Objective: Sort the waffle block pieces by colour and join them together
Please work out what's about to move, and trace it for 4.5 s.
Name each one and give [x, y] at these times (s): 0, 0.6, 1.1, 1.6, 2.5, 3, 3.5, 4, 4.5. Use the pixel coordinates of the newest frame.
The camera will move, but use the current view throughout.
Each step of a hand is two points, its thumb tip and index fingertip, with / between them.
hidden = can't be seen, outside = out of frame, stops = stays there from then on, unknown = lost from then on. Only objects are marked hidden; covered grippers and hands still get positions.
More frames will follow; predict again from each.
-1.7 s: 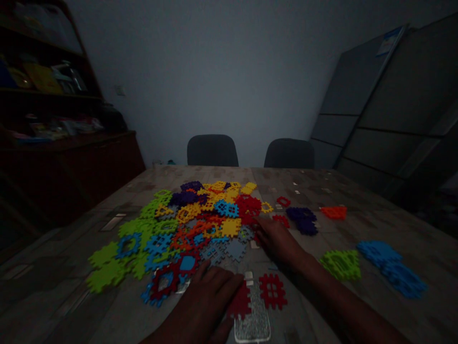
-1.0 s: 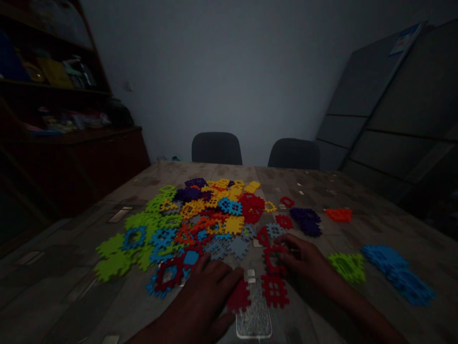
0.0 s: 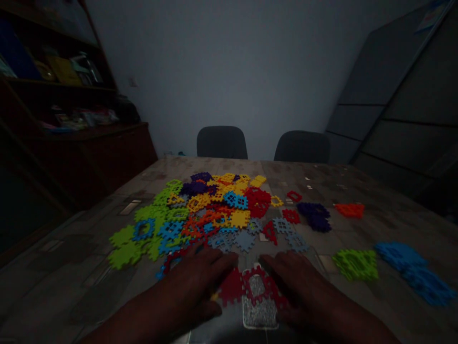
red open-frame square piece: [174, 263] [177, 266] [198, 263] [204, 266] [261, 283] stops
left hand: [209, 305]/[237, 260] [170, 284]/[191, 254] [191, 274]/[208, 240] [197, 275]/[210, 242] [250, 299]/[267, 254] [240, 298]/[253, 274] [181, 264]/[213, 247] [194, 261]/[217, 252] unknown
right hand: [283, 310]/[260, 261] [283, 289]/[265, 257] [285, 287]/[266, 260] [288, 279]/[271, 257] [293, 280]/[276, 251] [291, 275]/[276, 254] [288, 272]/[273, 253] [288, 270]/[274, 250] [294, 251]/[282, 240]

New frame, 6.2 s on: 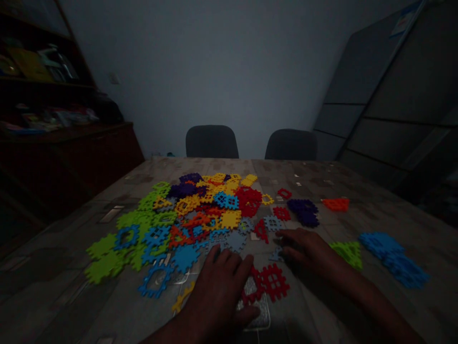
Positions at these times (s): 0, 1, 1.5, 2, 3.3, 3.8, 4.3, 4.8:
red lattice square piece: [282, 213] [282, 213] [282, 213] [281, 213] [297, 303] [302, 303] [295, 294] [286, 285]
left hand: [256, 316]/[255, 262] [218, 290]/[222, 278] [218, 303]/[240, 279] [209, 307]/[236, 281] [243, 301]/[259, 263] [243, 303]/[259, 264] [240, 300]/[259, 263] [239, 300]/[259, 263]
right hand: [285, 248]/[274, 236] [302, 226]/[290, 217] [293, 219]/[280, 209] [285, 217]/[275, 204] [312, 325]/[279, 270] [313, 319]/[292, 274] unknown

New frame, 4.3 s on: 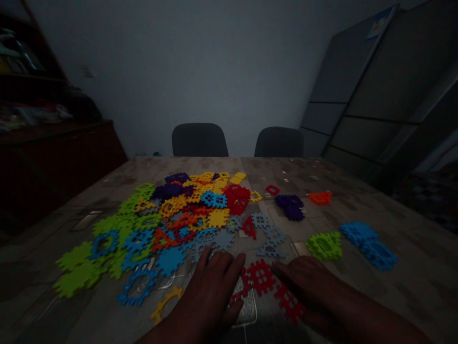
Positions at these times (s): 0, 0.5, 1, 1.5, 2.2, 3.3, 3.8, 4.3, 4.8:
red four-window square piece: [260, 276] [260, 276] [260, 276] [259, 281] [260, 282] [308, 204] [301, 187] [288, 190] [285, 189]
red round-hole square piece: [243, 284] [243, 284] [243, 284] [239, 288] [239, 290] [250, 216] [269, 184] stops
red open-frame square piece: [243, 283] [243, 283] [243, 283] [239, 287] [239, 289] [250, 214] [269, 183] stops
red open-frame square piece: [243, 282] [243, 282] [243, 282] [240, 286] [239, 288] [250, 213] [269, 183] stops
red lattice square piece: [279, 287] [271, 279] [261, 277] [260, 279] [261, 282] [309, 203] [301, 186] [288, 189] [286, 188]
left hand: [228, 299]/[246, 260] [227, 298]/[246, 259] [224, 299]/[244, 256] [222, 295]/[243, 256] [220, 298]/[242, 258] [249, 221]/[252, 192] [272, 180]/[271, 174] [271, 190]/[276, 179] [276, 188]/[276, 181]

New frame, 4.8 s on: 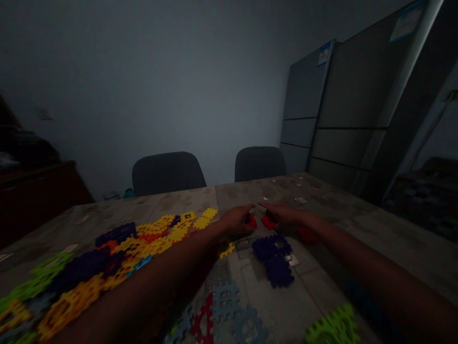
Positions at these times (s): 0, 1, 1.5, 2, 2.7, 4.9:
red four-window square piece: [269, 223] [258, 213] [253, 214] stops
red round-hole square piece: [250, 223] [255, 212] [251, 213] [253, 212] [252, 213] hidden
red open-frame square piece: [250, 222] [255, 212] [251, 213] [253, 212] [252, 213] hidden
red open-frame square piece: [250, 221] [255, 211] [251, 212] [253, 211] [252, 212] hidden
red lattice square piece: [269, 222] [258, 212] [253, 212] [255, 211] [253, 212] hidden
left hand: [256, 225]/[256, 214] [256, 214]/[254, 206] [252, 215]/[250, 208] [252, 214]/[250, 207] [246, 215]/[243, 207] outside
right hand: [275, 228]/[256, 202] [254, 215]/[251, 209] [254, 214]/[252, 208] [253, 212]/[251, 205] [258, 210]/[255, 204] outside

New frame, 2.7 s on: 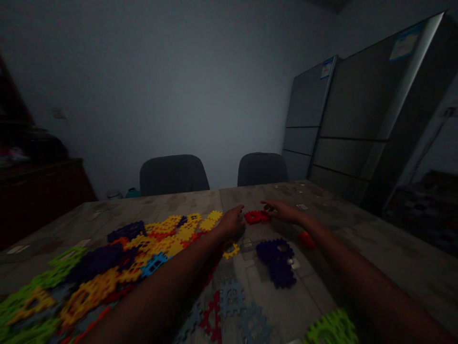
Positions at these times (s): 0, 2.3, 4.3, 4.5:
left hand: [250, 219]/[247, 211] outside [265, 284]/[273, 247] [272, 263]/[271, 250]
right hand: [262, 214]/[259, 209] outside [266, 241]/[263, 236] [267, 246]/[263, 240]

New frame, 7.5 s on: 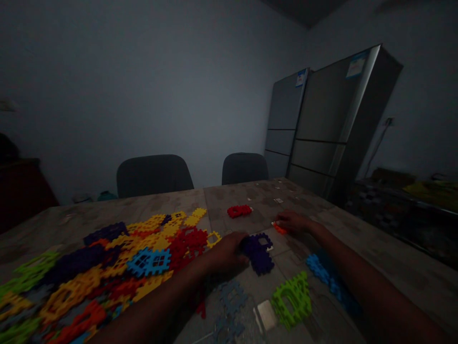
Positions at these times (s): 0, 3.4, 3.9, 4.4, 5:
stack of orange pieces: [281, 228] [291, 235] stops
right hand: [275, 226]/[273, 220] [292, 229]/[289, 223] [293, 231]/[290, 226] unknown

